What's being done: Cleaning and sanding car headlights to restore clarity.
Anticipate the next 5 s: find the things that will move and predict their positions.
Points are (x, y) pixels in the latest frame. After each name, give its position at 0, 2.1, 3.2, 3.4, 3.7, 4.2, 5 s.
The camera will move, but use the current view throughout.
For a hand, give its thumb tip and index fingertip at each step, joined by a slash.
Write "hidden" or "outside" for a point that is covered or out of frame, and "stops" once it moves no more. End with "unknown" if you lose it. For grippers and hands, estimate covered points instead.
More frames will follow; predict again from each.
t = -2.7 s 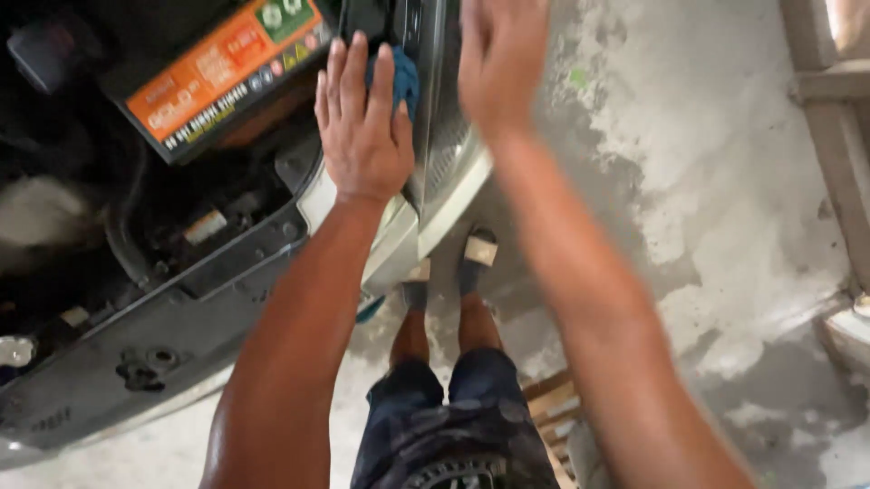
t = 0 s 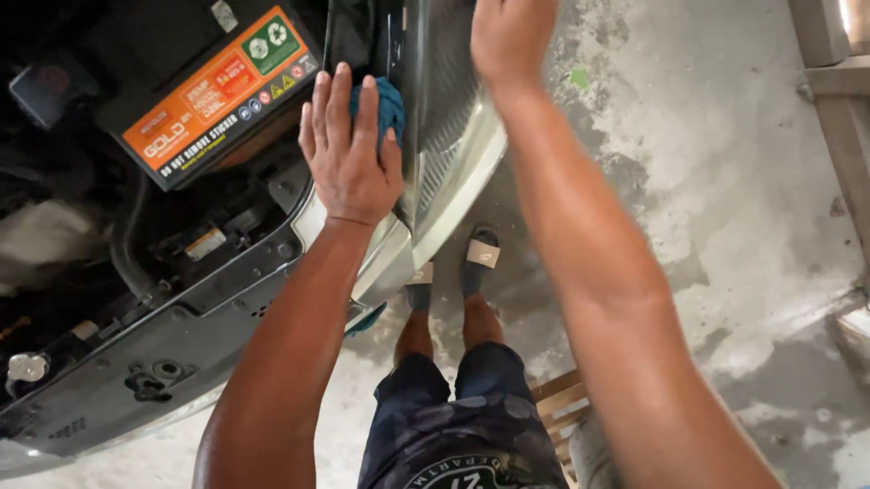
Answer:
blue cloth: (383, 109) hidden (406, 227) (375, 193) (417, 297) (534, 426) outside
folded dark gray sandpaper: hidden (551, 194) (529, 246) (516, 264) (496, 300) (525, 455) outside
left hand: (388, 131)/(370, 79) (515, 50)/(521, 8) (421, 264)/(424, 237) (409, 256)/(419, 215) (409, 301)/(408, 265) (532, 443)/(551, 411) outside
right hand: outside (547, 193)/(548, 179) (536, 233)/(531, 219) (524, 251)/(518, 237) (506, 291)/(497, 274) (561, 438)/(542, 411) outside

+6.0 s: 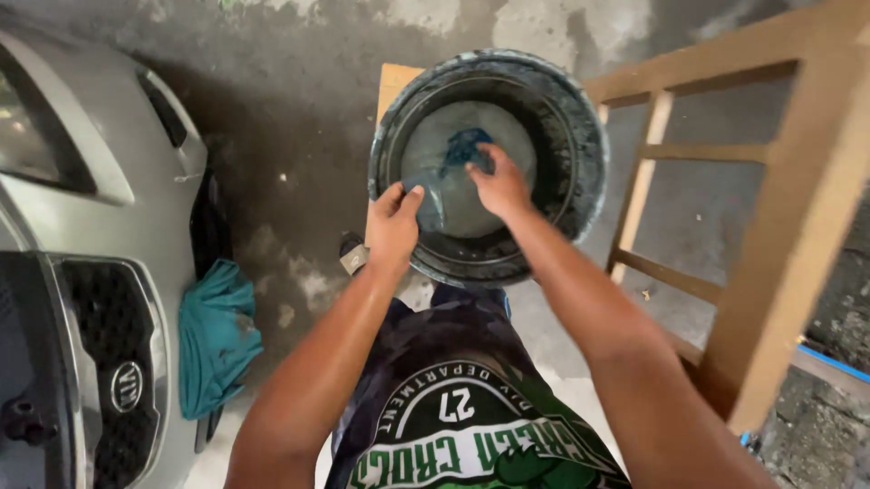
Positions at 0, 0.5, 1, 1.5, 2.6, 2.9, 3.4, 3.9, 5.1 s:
blue cloth: (468, 148) (468, 200) (511, 173) (506, 154) (270, 327) outside outside outside outside
folded dark gray sandpaper: (424, 198) (426, 204) (500, 221) (476, 204) (332, 329) outside outside outside outside
left hand: (418, 189)/(423, 191) (427, 192)/(423, 206) (489, 186)/(498, 179) (464, 176)/(475, 175) (300, 320)/(308, 310) outside outside outside outside
right hand: (469, 166)/(480, 145) (476, 197)/(473, 182) (516, 169)/(517, 144) (509, 140)/(519, 120) (262, 342)/(242, 309) outside outside outside outside

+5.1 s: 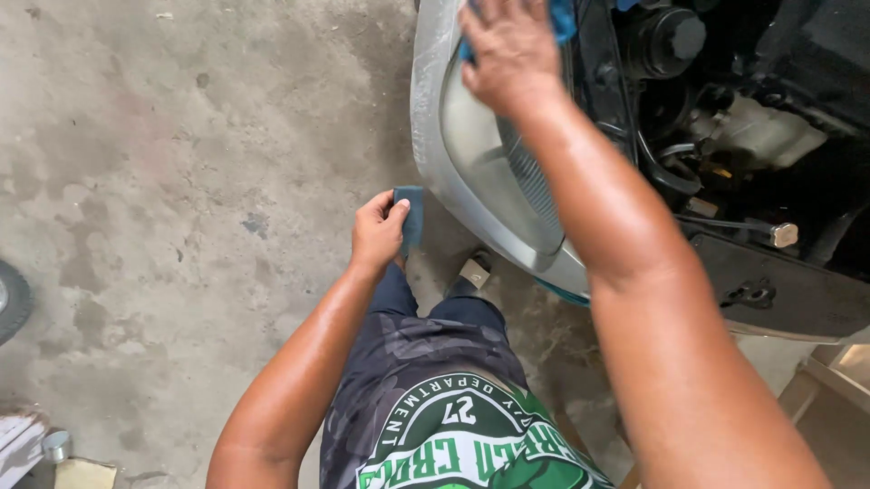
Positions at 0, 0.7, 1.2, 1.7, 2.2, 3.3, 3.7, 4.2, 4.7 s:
blue cloth: (523, 24) (534, 66) (589, 130) (586, 136) (586, 132) stops
folded dark gray sandpaper: (409, 215) (419, 191) hidden hidden hidden (558, 19) hidden hidden hidden
left hand: (407, 203)/(411, 196) (415, 178)/(409, 160) (543, 108)/(537, 70) (530, 67)/(528, 50) (522, 38)/(511, 12) (545, 56)/(551, 19) (541, 93)/(546, 55) (528, 104)/(521, 73) (539, 124)/(535, 94)
right hand: (466, 72)/(468, 12) (490, 125)/(480, 74) (579, 164)/(579, 125) stops

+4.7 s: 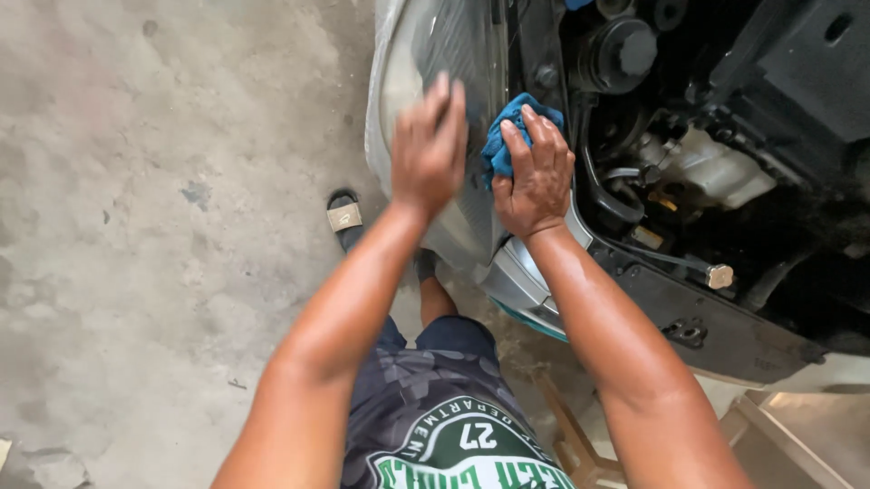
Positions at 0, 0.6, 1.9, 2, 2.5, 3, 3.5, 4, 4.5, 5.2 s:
folded dark gray sandpaper: hidden (494, 28) hidden hidden outside (483, 15) (455, 79) hidden hidden hidden
left hand: (459, 120)/(454, 83) (481, 73)/(482, 26) (466, 48)/(472, 16) (463, 23)/outside (479, 41)/outside (471, 60)/(466, 15) (457, 117)/(442, 83) (468, 154)/(457, 124) (467, 156)/(459, 127) (446, 35)/(434, 22)

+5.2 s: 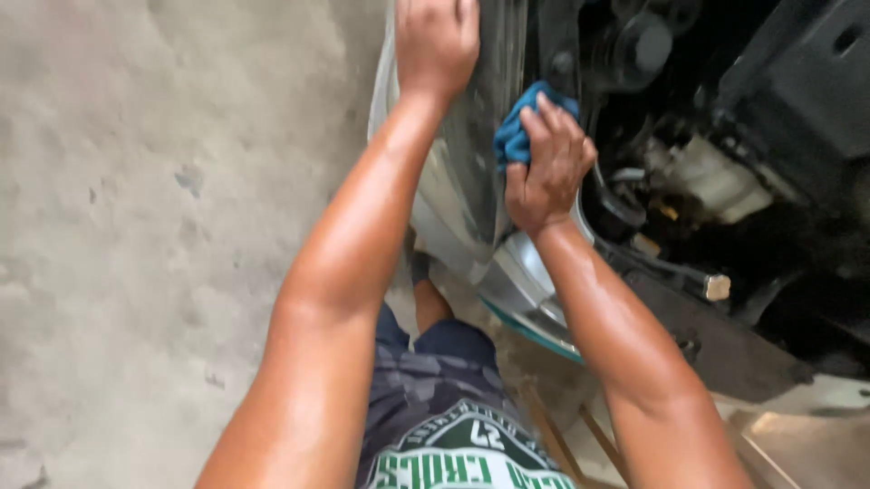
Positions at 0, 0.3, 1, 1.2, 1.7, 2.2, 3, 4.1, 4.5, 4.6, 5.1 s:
blue cloth: (530, 121) (512, 34) (506, 1) outside (505, 7) outside (501, 8) (501, 6) outside stops
folded dark gray sandpaper: hidden (409, 98) outside (411, 46) (403, 74) (396, 99) (392, 100) (410, 87) (401, 116) (416, 61) (440, 36)
left hand: (468, 17)/(456, 4) (415, 92)/(406, 61) outside (414, 48)/(408, 22) (419, 45)/(413, 19) (398, 106)/(392, 83) (398, 105)/(391, 82) (421, 95)/(408, 63) (404, 123)/(392, 98) (417, 83)/(408, 52) (436, 56)/(432, 11)
right hand: (511, 157)/(525, 113) (500, 63)/(513, 6) (485, 38)/outside (485, 36)/outside (480, 38)/outside (483, 38)/outside stops

